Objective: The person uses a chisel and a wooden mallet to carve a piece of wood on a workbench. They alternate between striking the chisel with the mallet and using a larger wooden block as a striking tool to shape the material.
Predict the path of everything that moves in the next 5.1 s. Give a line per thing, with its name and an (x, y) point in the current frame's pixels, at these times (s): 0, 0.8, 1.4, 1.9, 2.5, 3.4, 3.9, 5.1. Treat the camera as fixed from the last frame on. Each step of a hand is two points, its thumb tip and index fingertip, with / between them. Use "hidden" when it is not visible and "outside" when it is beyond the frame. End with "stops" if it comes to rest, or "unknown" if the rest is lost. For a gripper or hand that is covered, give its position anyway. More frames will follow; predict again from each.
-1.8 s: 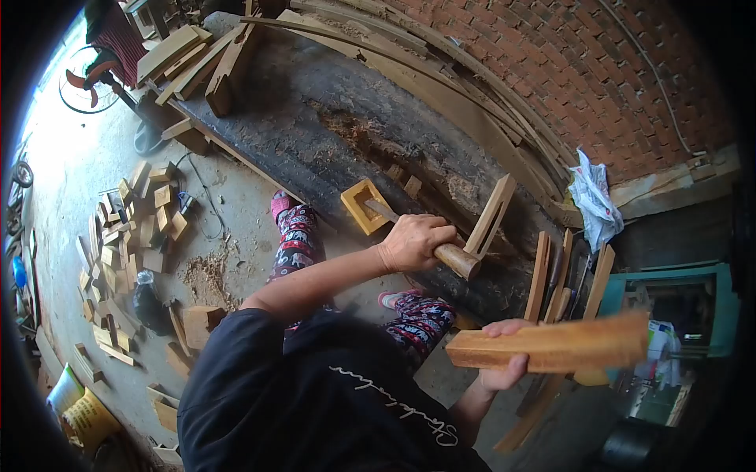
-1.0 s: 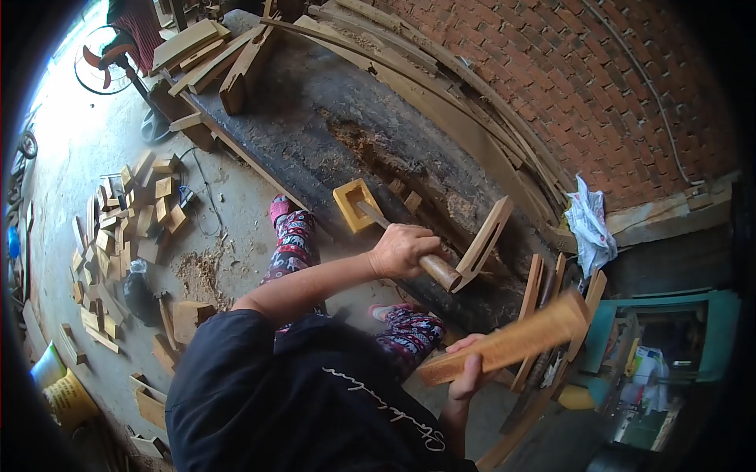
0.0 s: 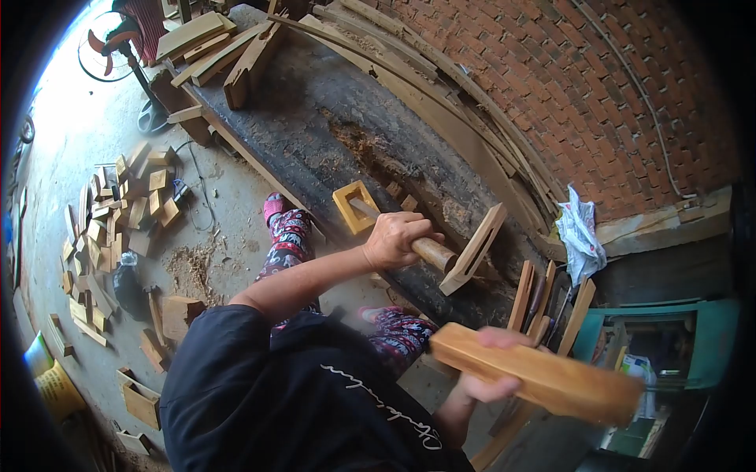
wooden-handled chisel: (404, 234) (400, 237) (419, 268) (417, 242) (413, 235) (398, 245) (407, 237) (411, 224)
long wooden striking block (mallet): (534, 374) (529, 360) (478, 327) (555, 328) (547, 341) (456, 308) (460, 311) (482, 291)
left hand: (433, 248)/(427, 239) (428, 255)/(427, 244) (444, 290)/(443, 279) (444, 259)/(442, 244) (447, 247)/(434, 235) (420, 267)/(427, 258) (438, 255)/(433, 244) (438, 239)/(432, 224)
right hand: (509, 384)/(514, 337) (499, 362)/(491, 329) (454, 344)/(472, 316) (524, 353)/(549, 309) (506, 343)/(537, 299) (433, 335)/(454, 307) (434, 336)/(458, 306) (463, 338)/(484, 305)

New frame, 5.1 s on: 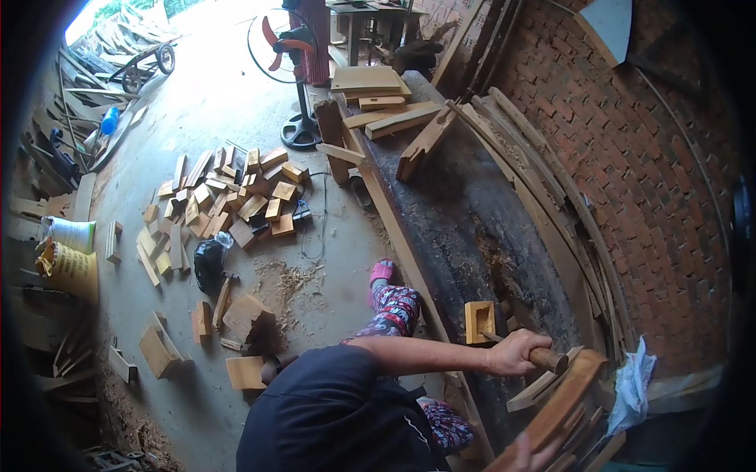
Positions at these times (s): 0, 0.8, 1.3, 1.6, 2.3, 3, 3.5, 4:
wooden-handled chisel: (522, 349) (518, 366) (519, 369) (500, 371) (513, 360) (518, 382) stops
long wooden striking block (mallet): (553, 415) (563, 439) (557, 467) (519, 442) (524, 452) outside outside (514, 452)
left hand: (537, 367)/(538, 354) (527, 389)/(532, 376) (527, 392)/(531, 378) (510, 397)/(515, 390) (536, 379)/(529, 370) (542, 402)/(535, 392) (538, 406)/(529, 395) (544, 405)/(528, 394)
right hand: (526, 445)/(548, 426) (519, 456)/(550, 440) (519, 466)/(542, 445) (495, 453)/(513, 441) (504, 461)/(521, 442) outside/(572, 466) outside/(543, 460) (493, 458)/(516, 445)

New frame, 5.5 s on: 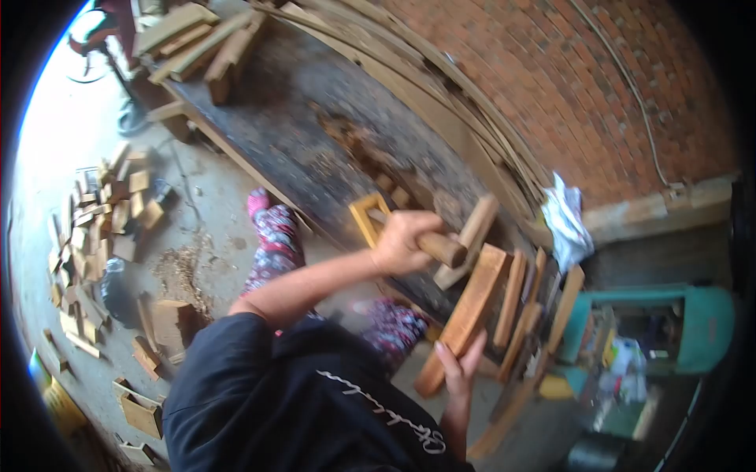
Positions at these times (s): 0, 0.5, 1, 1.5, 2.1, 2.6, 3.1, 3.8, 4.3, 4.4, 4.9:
wooden-handled chisel: (417, 237) (420, 225) (420, 245) (419, 251) (430, 253) (419, 241) (424, 231) (407, 198) (443, 201) (440, 200) (442, 252)
long wooden striking block (mallet): (464, 319) (475, 312) (544, 335) (471, 315) (516, 331) (480, 306) (517, 326) (497, 307) (512, 264) (544, 261) (517, 307)
left hand: (454, 243)/(438, 240) (445, 238)/(439, 223) (441, 269)/(441, 252) (437, 273)/(444, 255) (460, 270)/(454, 262) (453, 251)/(435, 245) (454, 246)/(447, 229) (425, 197)/(423, 184) (461, 210)/(466, 191) (462, 205)/(463, 190) (468, 263)/(460, 252)
right hand: (441, 344)/(471, 321) (452, 359)/(464, 347) (487, 369)/(510, 364) (450, 340)/(446, 334) (489, 352)/(494, 331) (445, 344)/(471, 314) (475, 355)/(500, 325) (469, 340)/(491, 317) (500, 314)/(511, 287) (530, 320)/(544, 290) (494, 339)/(504, 315)

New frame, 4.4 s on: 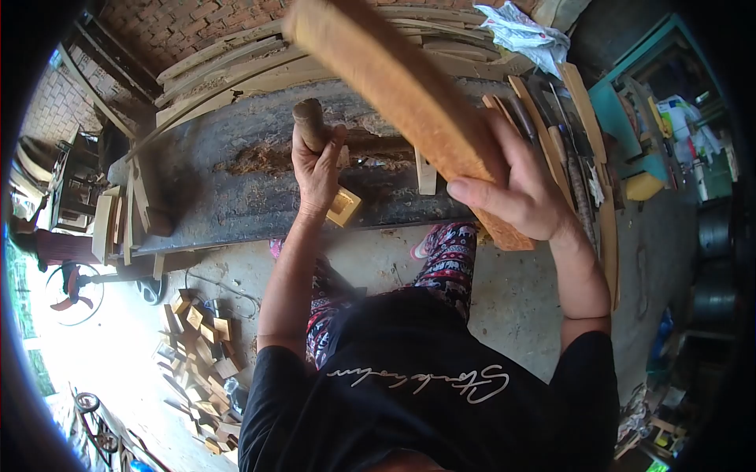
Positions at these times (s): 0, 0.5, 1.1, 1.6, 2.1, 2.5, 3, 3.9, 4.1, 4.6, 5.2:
wooden-handled chisel: (317, 147) (363, 182) (287, 173) (287, 170) (264, 174) (285, 174) (279, 172) (278, 175) (255, 173) (264, 175) (299, 209)
long wooden striking block (mallet): (408, 112) (479, 166) (396, 108) (327, 100) (360, 147) (332, 79) (316, 103) (335, 102) (267, 94) (322, 151) (401, 200)
left hand: (339, 131)/(327, 119) (395, 168)/(379, 166) (292, 157)/(271, 147) (301, 154)/(271, 140) (263, 154)/(247, 151) (296, 160)/(271, 152) (295, 158)/(258, 142) (291, 156)/(267, 151) (290, 160)/(245, 150) (284, 160)/(247, 153) (313, 180)/(309, 190)
right hand: (451, 189)/(455, 136) (477, 220)/(477, 183) (428, 202)/(437, 124) (375, 192)/(387, 124) (382, 196)/(394, 143) (378, 182)/(397, 105) (369, 226)/(379, 125) (372, 185)/(391, 121) (348, 198)/(362, 111) (360, 202)/(362, 143) (418, 252)/(413, 212)

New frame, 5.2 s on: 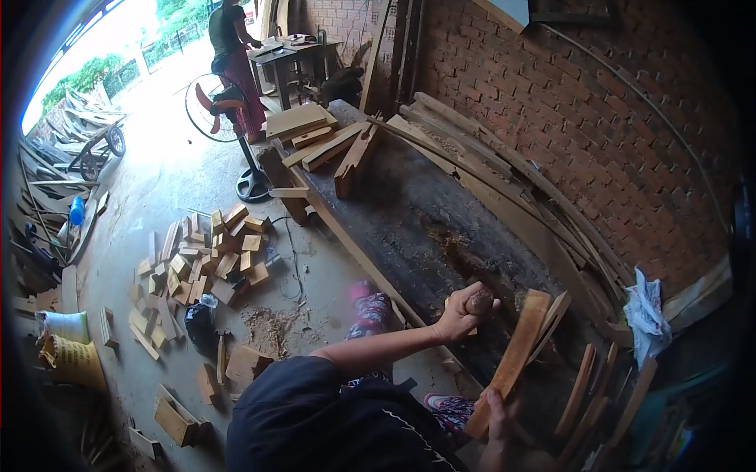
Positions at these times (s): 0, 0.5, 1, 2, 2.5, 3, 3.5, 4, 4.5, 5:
wooden-handled chisel: (470, 307) (468, 316) (494, 364) (489, 354) (495, 355) (486, 358) (487, 366) (478, 325) (460, 309) (464, 333)
long wooden striking block (mallet): (512, 360) (505, 393) (536, 422) (512, 411) (556, 439) (547, 453) (521, 410) (543, 398) (568, 379) (574, 377)
left hand: (498, 303)/(486, 304) (497, 318)/(484, 318) (511, 390)/(511, 373) (509, 379)/(504, 368) (517, 381)/(507, 367) (504, 385)/(498, 373) (502, 388)/(495, 377) (493, 330)/(487, 329) (473, 304)/(464, 303) (483, 341)/(475, 336)
right hand: (490, 395)/(506, 373) (483, 412)/(507, 396) (504, 436)/(527, 421) (479, 433)/(511, 420) (503, 449)/(549, 432) (485, 444)/(513, 431) (486, 429)/(516, 423) (523, 407)/(537, 411) (554, 382)/(572, 388) (559, 386)/(574, 388)

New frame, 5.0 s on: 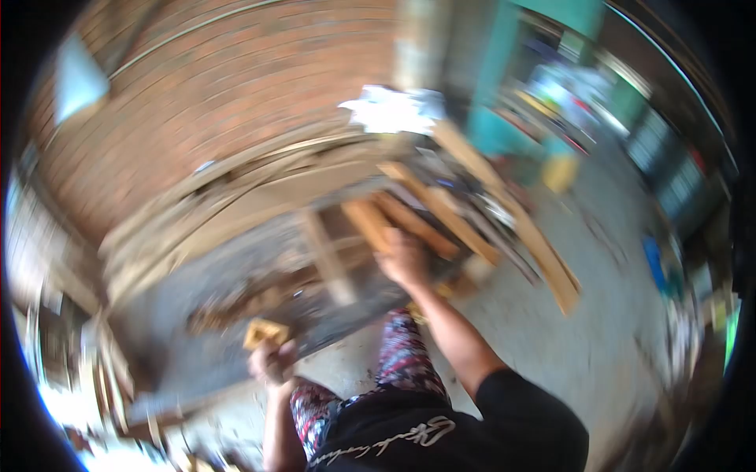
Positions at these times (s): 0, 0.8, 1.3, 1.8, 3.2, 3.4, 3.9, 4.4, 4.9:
wooden-handled chisel: (272, 360) (243, 345) outside hidden (237, 436) (240, 384) (357, 252) (432, 205) (426, 208)
long wooden striking block (mallet): (378, 236) (383, 239) (376, 235) hidden (385, 236) (392, 244) stops
left hand: (286, 342)/(278, 349) (248, 323)/(247, 335) outside unknown

